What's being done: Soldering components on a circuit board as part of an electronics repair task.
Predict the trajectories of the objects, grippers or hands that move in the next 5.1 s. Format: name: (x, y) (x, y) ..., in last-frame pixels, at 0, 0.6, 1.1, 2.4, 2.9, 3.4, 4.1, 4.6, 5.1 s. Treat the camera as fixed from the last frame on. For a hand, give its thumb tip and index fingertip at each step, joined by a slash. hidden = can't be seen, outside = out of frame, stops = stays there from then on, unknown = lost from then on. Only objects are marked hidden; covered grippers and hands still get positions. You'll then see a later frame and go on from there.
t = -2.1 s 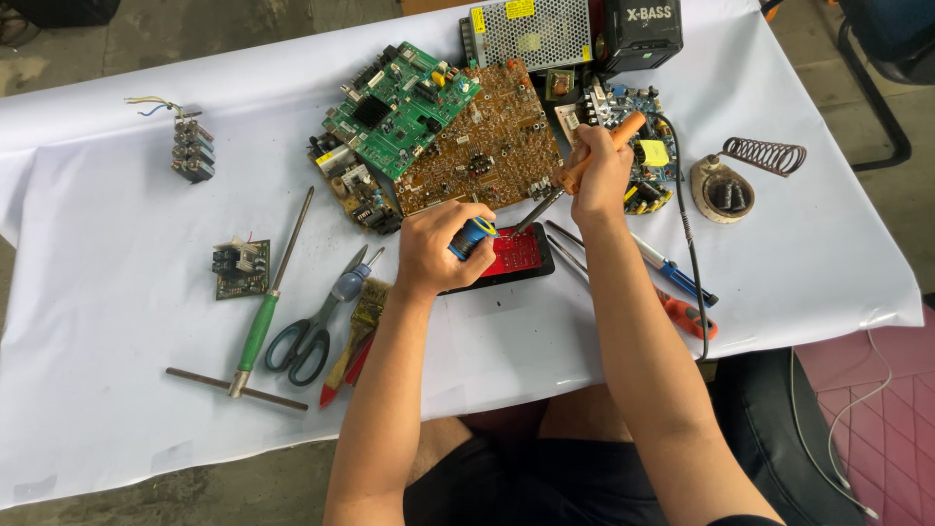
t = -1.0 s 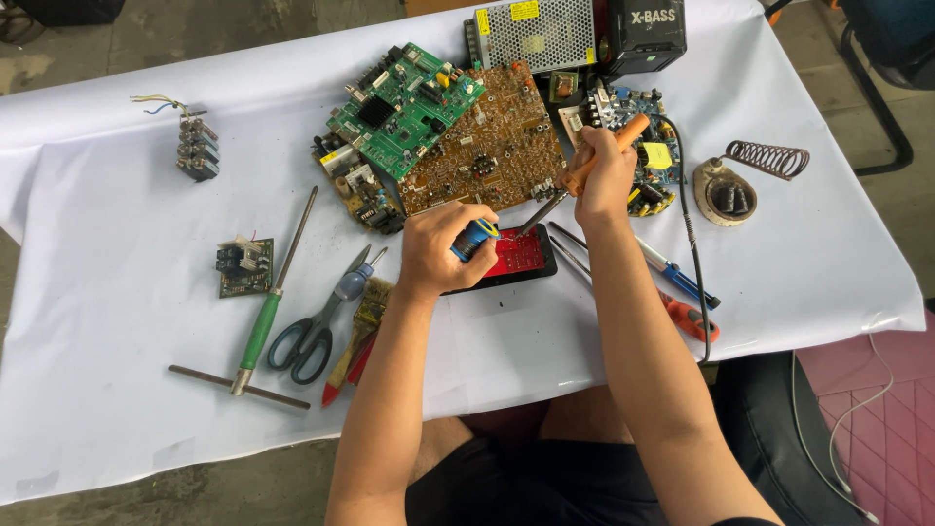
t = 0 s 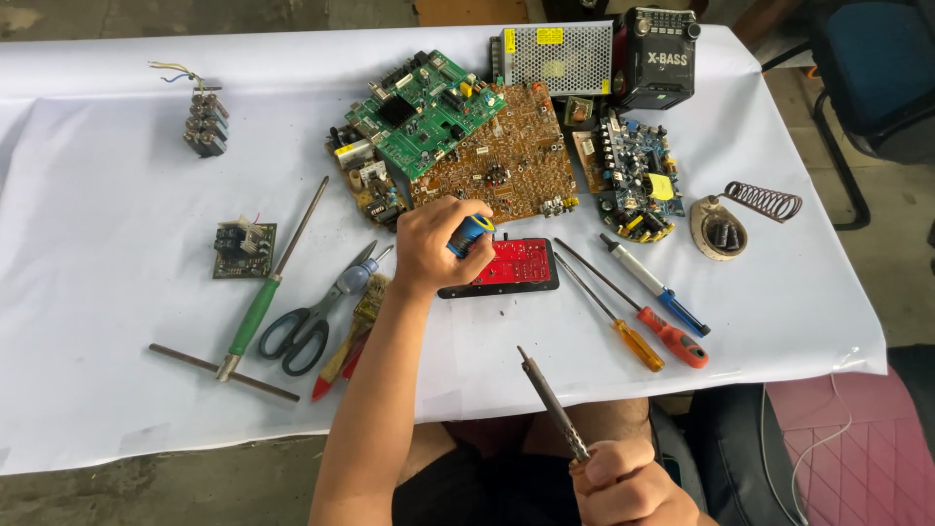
orange-handled soldering iron: (587, 465) (593, 452) (618, 210) (603, 210) (618, 220) (608, 230) stops
blue solder wire spool: (469, 234) (469, 235) (477, 241) (484, 244) stops
left hand: (488, 232)/(490, 217) (490, 233)/(491, 217) (500, 241)/(500, 224) (504, 241)/(504, 231) stops
right hand: (609, 492)/outside (654, 521)/outside (662, 180)/(666, 166) (648, 178)/(638, 176) (672, 195)/(654, 193) (645, 209)/(646, 205) (649, 212)/(647, 206) (649, 211)/(647, 205) (657, 210)/(654, 205)

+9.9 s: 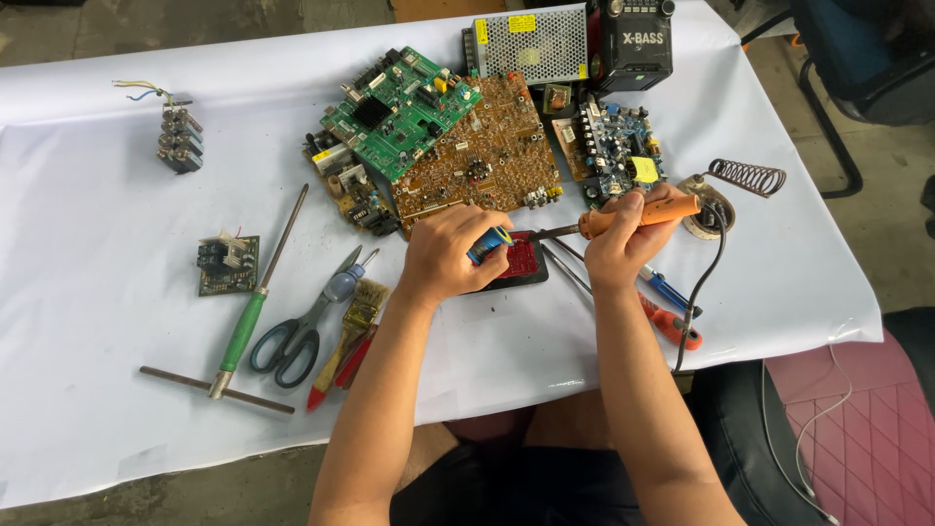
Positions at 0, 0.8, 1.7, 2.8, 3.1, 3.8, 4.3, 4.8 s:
orange-handled soldering iron: (608, 222) (604, 226) (601, 228) (603, 227) (603, 228) (604, 236) (590, 225) (556, 285)
blue solder wire spool: (488, 245) (484, 249) (482, 247) (484, 247) (483, 248) (447, 228) (403, 296) (430, 332)
left hand: (506, 245)/(509, 227) (505, 248)/(507, 232) (505, 247)/(505, 230) (507, 249)/(507, 231) (505, 248)/(506, 231) (470, 224)/(470, 207) (426, 296)/(399, 269) (439, 346)/(426, 317)
right hand: (646, 196)/(648, 192) (641, 201)/(647, 198) (633, 206)/(640, 203) (632, 206)/(641, 204) (631, 208)/(641, 204) (633, 214)/(643, 213) (615, 218)/(631, 212) (548, 320)/(544, 323)

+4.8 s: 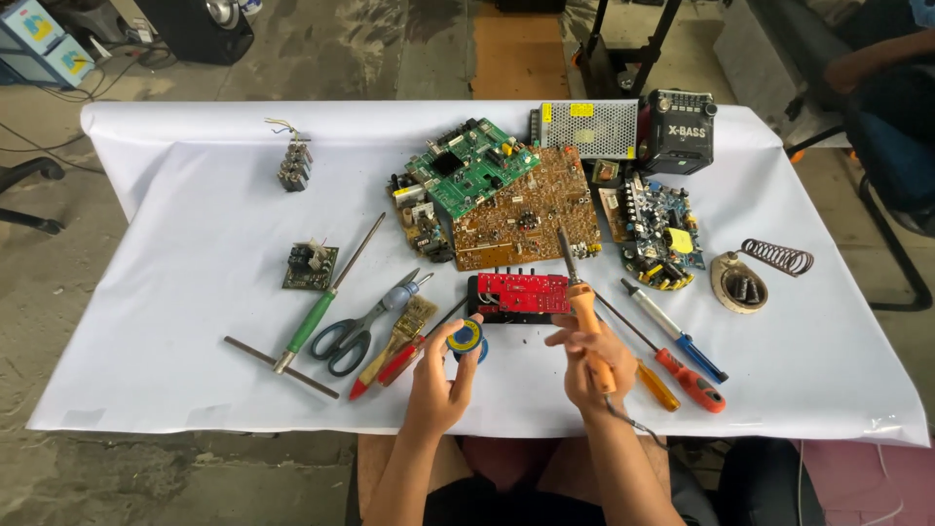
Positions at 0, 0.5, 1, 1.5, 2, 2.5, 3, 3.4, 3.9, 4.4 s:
orange-handled soldering iron: (584, 310) (553, 318) (578, 309) (610, 238) (621, 252) (604, 265) (600, 265) (591, 263) stops
blue solder wire spool: (466, 340) (494, 355) (513, 310) (473, 287) (465, 236) (476, 267) (479, 265) (479, 263) (488, 266) (488, 268)
left hand: (472, 355)/(464, 326) (502, 371)/(492, 325) (526, 324)/(526, 276) (486, 301)/(457, 260) (482, 247)/(432, 202) (496, 273)/(462, 234) (495, 267)/(480, 226) (495, 265)/(486, 223) (504, 270)/(502, 228) (504, 273)/(504, 231)
right hand: (575, 340)/(570, 344) (523, 351)/(548, 358) (554, 334)/(566, 342) (625, 279)/(633, 247) (649, 270)/(637, 249) (641, 261)/(618, 257) (633, 258)/(608, 256) (621, 251)/(601, 254) (616, 250)/(598, 254) (611, 252)/(596, 254)

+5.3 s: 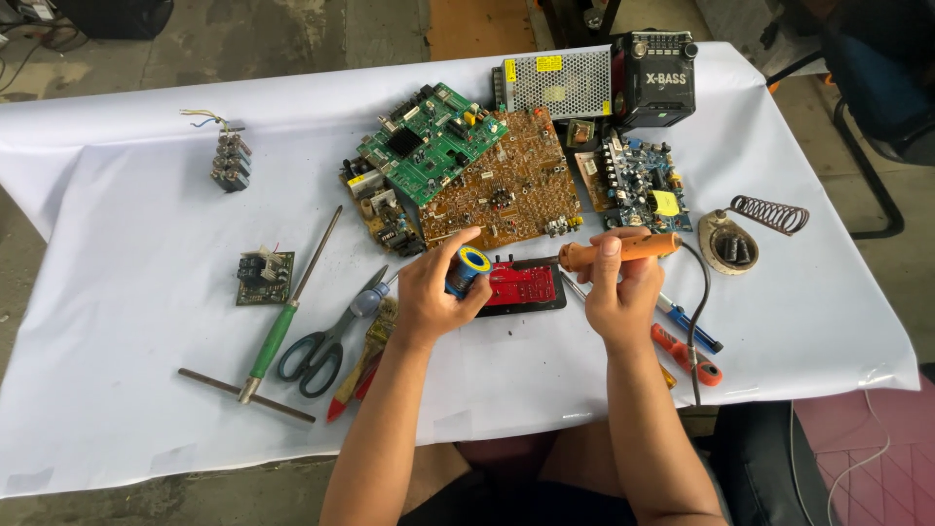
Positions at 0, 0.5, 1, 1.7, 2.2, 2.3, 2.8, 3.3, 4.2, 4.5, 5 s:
orange-handled soldering iron: (587, 256) (584, 210) (576, 214) (571, 213) (578, 210) (582, 204) (585, 190) (545, 203) (558, 187) (572, 191) (608, 201)
blue solder wire spool: (465, 270) (461, 263) (469, 244) (462, 246) (453, 222) (455, 223) (457, 228) (468, 236) (463, 225) (470, 232) (469, 240)
left hand: (484, 270)/(480, 228) (476, 261)/(468, 220) (486, 246)/(475, 201) (475, 249)/(474, 203) (473, 228)/(440, 189) (474, 229)/(440, 191) (473, 227)/(457, 186) (485, 235)/(473, 206) (486, 234)/(466, 215) (489, 237)/(473, 226) (486, 243)/(470, 235)
right hand: (619, 238)/(597, 241) (626, 170)/(591, 191) (611, 173)/(578, 198) (605, 174)/(578, 194) (620, 174)/(586, 188) (631, 179)/(595, 178) (598, 206)/(586, 198) (508, 237)/(543, 221) (566, 197)/(559, 180) (612, 195)/(578, 178) (645, 175)/(614, 191)

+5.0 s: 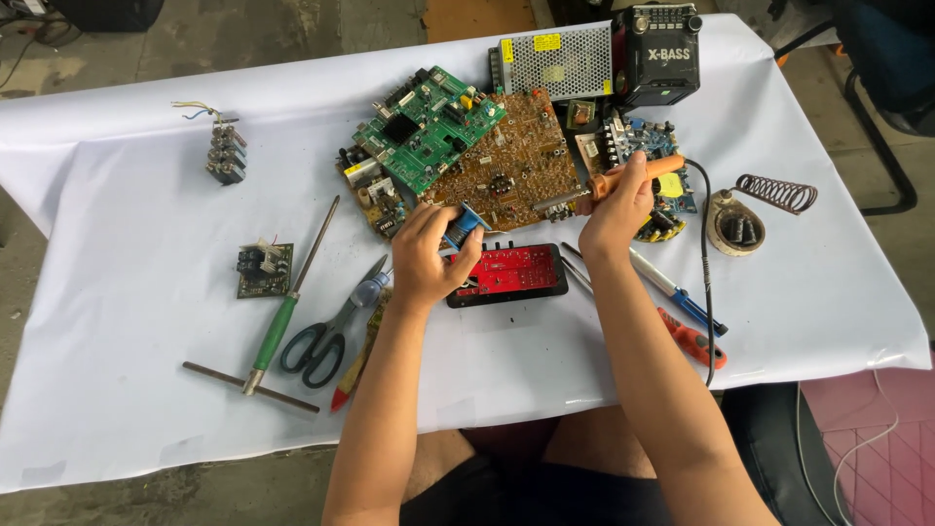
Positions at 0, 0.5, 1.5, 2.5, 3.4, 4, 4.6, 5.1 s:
orange-handled soldering iron: (606, 184) (584, 193) (572, 196) stops
right hand: (643, 157)/(612, 174) (608, 159)/(587, 182) (584, 161)/(571, 184) stops

